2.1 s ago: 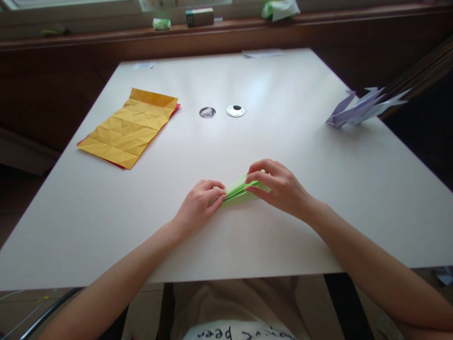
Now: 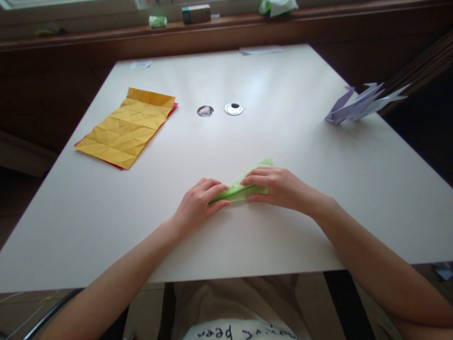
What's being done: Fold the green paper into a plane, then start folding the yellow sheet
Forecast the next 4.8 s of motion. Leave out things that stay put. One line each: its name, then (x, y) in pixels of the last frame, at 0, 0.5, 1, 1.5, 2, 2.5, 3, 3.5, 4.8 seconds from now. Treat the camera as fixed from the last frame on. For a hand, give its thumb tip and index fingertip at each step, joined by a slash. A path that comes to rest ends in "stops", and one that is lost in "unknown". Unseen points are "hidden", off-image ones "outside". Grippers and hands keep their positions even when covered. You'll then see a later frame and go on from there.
green paper plane: (243, 188) (243, 185) (243, 185) (244, 186) (245, 181) (246, 182) (249, 188) (252, 189) (254, 185)
left hand: (228, 202)/(229, 191) (224, 196)/(230, 190) (225, 197)/(229, 190) (226, 199)/(229, 188) (209, 181)/(213, 176) (217, 188)/(219, 183) (223, 194)/(225, 191) (222, 193)/(224, 193) (221, 189)/(225, 189)
right hand: (248, 196)/(243, 187) (248, 188)/(243, 187) (249, 187)/(244, 187) (249, 187)/(244, 187) (254, 180)/(250, 182) (253, 182)/(248, 185) (244, 191)/(245, 190) (239, 189)/(242, 194) (248, 182)/(248, 189)

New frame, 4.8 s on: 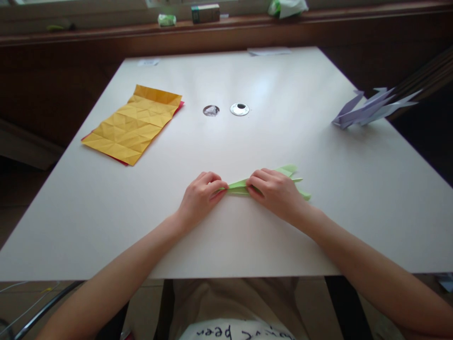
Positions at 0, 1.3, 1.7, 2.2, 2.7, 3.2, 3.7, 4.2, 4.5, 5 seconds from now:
green paper plane: (258, 186) (260, 187) (260, 187) (249, 177) (243, 175) (243, 178) (242, 177) (246, 173) stops
left hand: (224, 189)/(227, 189) (208, 190)/(210, 193) (205, 191)/(207, 193) (220, 200)/(229, 196) (221, 208)/(231, 202) (222, 206)/(233, 200) (222, 206)/(236, 196) (224, 210)/(227, 197) (217, 195)/(226, 191) (217, 195)/(226, 190)
right hand: (251, 184)/(251, 190) (250, 185)/(250, 190) (250, 185)/(250, 190) (243, 181)/(245, 187) (248, 191)/(246, 191) (255, 192)/(252, 192) (253, 195)/(246, 194) (256, 191)/(248, 188) (258, 193)/(249, 189) (257, 188)/(252, 186)

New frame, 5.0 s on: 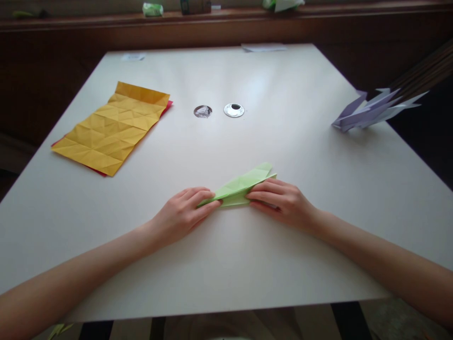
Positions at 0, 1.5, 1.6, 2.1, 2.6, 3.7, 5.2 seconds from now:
left hand: (209, 211)/(220, 205) (220, 233)/(230, 217) (221, 233)/(230, 217) (220, 232)/(230, 214) (223, 243)/(228, 218) (219, 241)/(222, 218) (214, 231)/(211, 219)
right hand: (255, 203)/(248, 201) (252, 205)/(250, 208) (249, 206)/(246, 207) (243, 200)/(245, 205) stops

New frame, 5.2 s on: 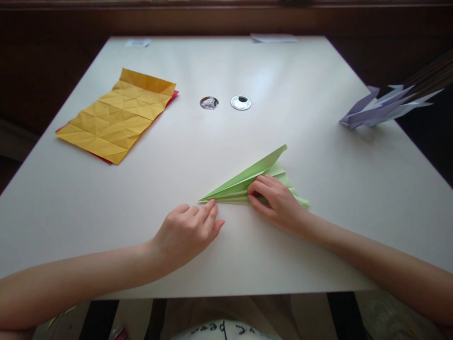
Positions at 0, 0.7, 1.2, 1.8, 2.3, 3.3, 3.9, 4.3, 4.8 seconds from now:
left hand: (220, 219)/(217, 208) (229, 231)/(239, 214) (233, 233)/(241, 207) (233, 233)/(241, 207) (232, 233)/(241, 208) (234, 238)/(241, 207) stops
right hand: (251, 194)/(253, 200) (251, 195)/(252, 200) (253, 192)/(254, 196) (261, 190)/(261, 193) (263, 194)/(267, 198) (262, 195)/(256, 198) (274, 211)/(259, 199) (293, 216)/(277, 201) (262, 213)/(251, 201)

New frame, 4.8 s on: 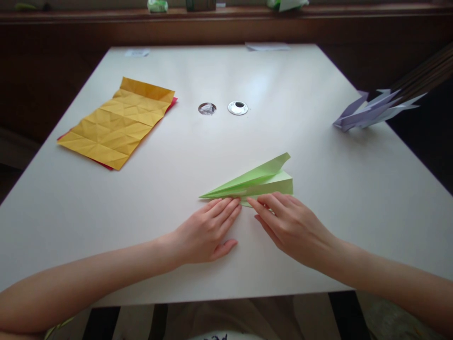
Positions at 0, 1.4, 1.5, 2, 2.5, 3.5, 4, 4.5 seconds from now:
green paper plane: (256, 186) (258, 187) (257, 187) (256, 189) (258, 193) (259, 205) stops
left hand: (236, 240)/(243, 208) (221, 222)/(220, 211) (221, 221)/(226, 211) (217, 207)/(224, 204) (220, 210)/(228, 204) (226, 215)/(226, 211) (227, 215)/(227, 214) (226, 214)/(230, 210)
right hand: (261, 214)/(250, 203) (257, 212)/(248, 206) (256, 212)/(247, 205) (259, 199)/(256, 199) (257, 202)/(256, 203) (246, 215)/(247, 213) (245, 216)/(247, 214) (249, 212)/(249, 216)

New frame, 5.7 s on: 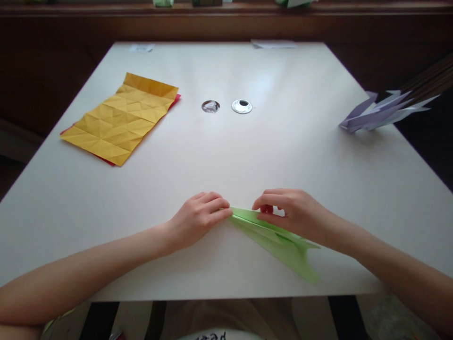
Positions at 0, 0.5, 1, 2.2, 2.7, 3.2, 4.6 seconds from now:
green paper plane: (269, 234) (264, 237) (264, 239) (259, 252) (254, 259) (254, 258) (249, 259)
left hand: (223, 213)/(231, 214) (219, 208)/(227, 210) (219, 210)/(228, 210) (220, 213)/(229, 212) (219, 213)/(229, 213) (218, 212)/(228, 213) (219, 201)/(219, 207)
right hand: (259, 212)/(256, 214) (248, 214)/(244, 215) (250, 215)/(240, 209) (255, 227)/(238, 224) (251, 244)/(237, 228) (253, 242)/(239, 234) (257, 253)/(236, 237)

